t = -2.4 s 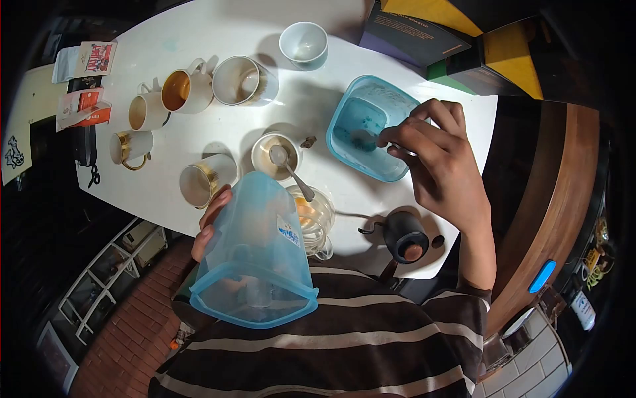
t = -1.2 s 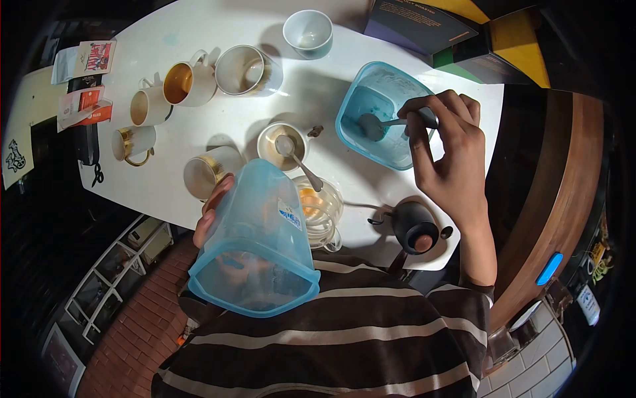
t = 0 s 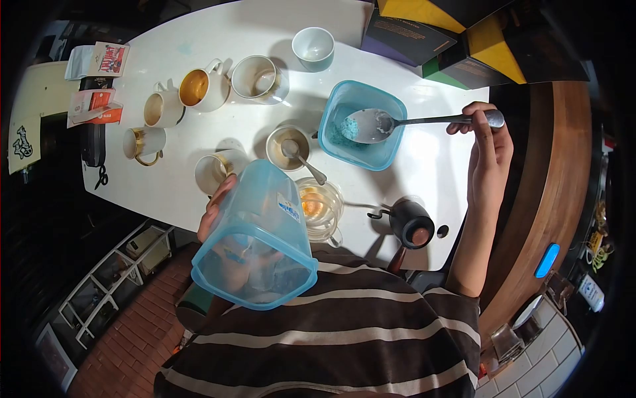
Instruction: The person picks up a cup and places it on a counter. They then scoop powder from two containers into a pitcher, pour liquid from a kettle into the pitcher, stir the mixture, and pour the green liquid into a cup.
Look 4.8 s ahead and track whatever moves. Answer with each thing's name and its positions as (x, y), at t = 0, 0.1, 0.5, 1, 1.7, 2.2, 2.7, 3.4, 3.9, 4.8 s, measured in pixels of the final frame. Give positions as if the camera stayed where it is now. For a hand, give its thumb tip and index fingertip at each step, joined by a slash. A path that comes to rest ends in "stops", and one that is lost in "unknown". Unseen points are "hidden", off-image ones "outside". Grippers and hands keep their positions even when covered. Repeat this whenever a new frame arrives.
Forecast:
blue plastic container with orange powder: (255, 237) (253, 237) (223, 244) (210, 253) (257, 224) (318, 227) (351, 260) (491, 216) (448, 155) (447, 163)
long metal spoon: (417, 121) (424, 125) (426, 189) (351, 246) (429, 327) (375, 340) (381, 312) (506, 253) (474, 174) (461, 192)
left hand: (277, 238)/(227, 182) (267, 233)/(218, 175) (241, 248)/(204, 196) (253, 266)/(202, 226) (270, 261)/(214, 229) (306, 273)/(263, 220) (335, 286)/(307, 220) (336, 288)/(282, 200) (293, 243)/(266, 203) (314, 236)/(295, 192)
right hand: (478, 111)/(463, 113) (488, 117)/(472, 118) (509, 193)/(489, 181) (376, 261)/(368, 256) (481, 378)/(487, 355) (411, 371)/(410, 365) (388, 335)/(404, 300) (531, 254)/(536, 224) (487, 175)/(481, 146) (470, 217)/(488, 203)

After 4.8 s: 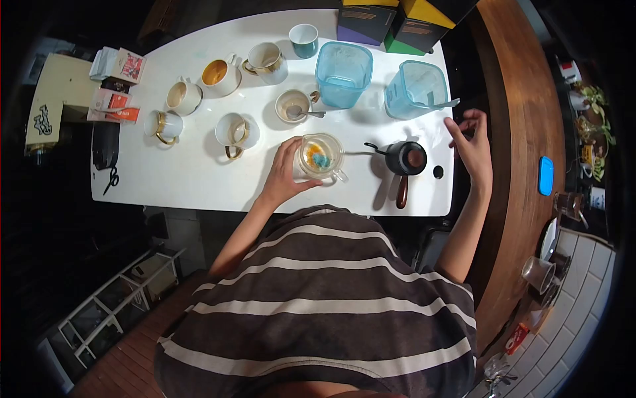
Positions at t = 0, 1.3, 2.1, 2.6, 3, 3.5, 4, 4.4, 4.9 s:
black gooseneck kettle: (405, 159) (396, 158) (394, 148) (394, 142) (396, 143) (387, 149) (383, 141) (377, 136) (364, 129)
right hand: (445, 117)/(460, 113) (411, 168)/(396, 198) (394, 162)/(395, 194) (392, 157)/(395, 189) (390, 162)/(399, 191) (376, 174)/(394, 192) (367, 168)/(391, 182) (361, 165)/(385, 178) (352, 159)/(377, 171)

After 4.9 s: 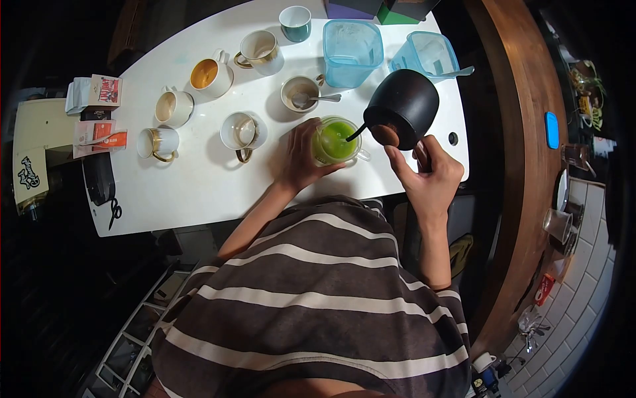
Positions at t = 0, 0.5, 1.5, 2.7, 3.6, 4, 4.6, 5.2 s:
black gooseneck kettle: (401, 109) (392, 106) (390, 112) (386, 114) (418, 128) (436, 133) stops
right hand: (388, 143)/(414, 151) (377, 143)/(404, 145) (375, 143)/(402, 149) (373, 141)/(396, 150) (444, 135)/(421, 159) (455, 139)/(435, 155) (443, 143)/(439, 143) (330, 103)/(324, 87)

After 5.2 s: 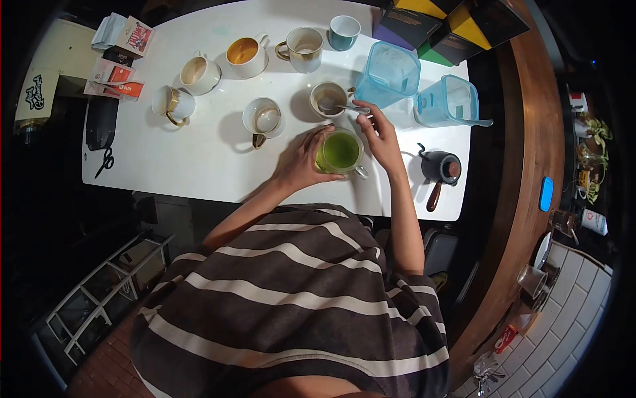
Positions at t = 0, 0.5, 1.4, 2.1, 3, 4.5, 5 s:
small metal spoon: (345, 106) (355, 106) (344, 168) (345, 169) (340, 157) (349, 161) (342, 158)
right hand: (356, 116)/(355, 100) (373, 115)/(365, 108) (356, 173)/(347, 163) (352, 171)/(348, 161) (347, 160)/(348, 156) (359, 165)/(355, 158) (351, 165)/(349, 158)

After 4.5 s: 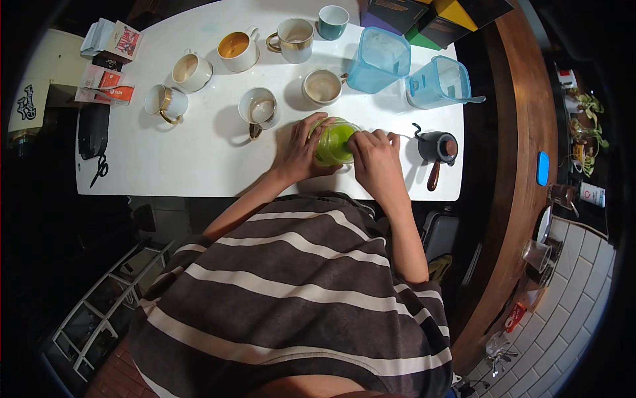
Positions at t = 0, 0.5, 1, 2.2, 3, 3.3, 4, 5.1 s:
small metal spoon: (348, 144) (341, 141) (341, 149) (340, 133) (342, 139) (338, 134) (338, 152) (345, 139)

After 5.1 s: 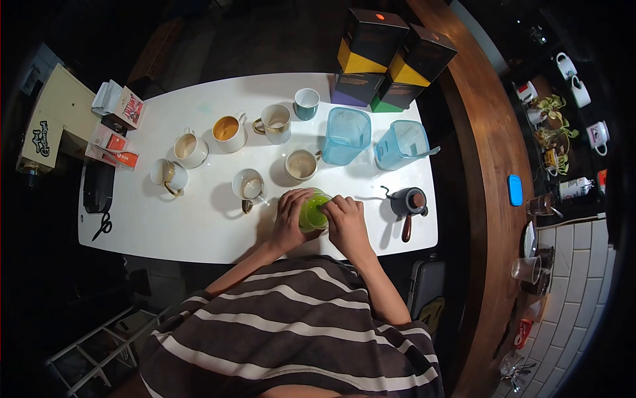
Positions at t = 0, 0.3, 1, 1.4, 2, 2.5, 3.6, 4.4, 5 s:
right hand: (328, 213)/(323, 207) (328, 213)/(321, 206) (326, 212)/(321, 208) (329, 213)/(320, 205) (325, 214)/(320, 211) (332, 214)/(325, 206) (331, 233)/(327, 219) (332, 226)/(328, 208) (329, 218)/(325, 205)

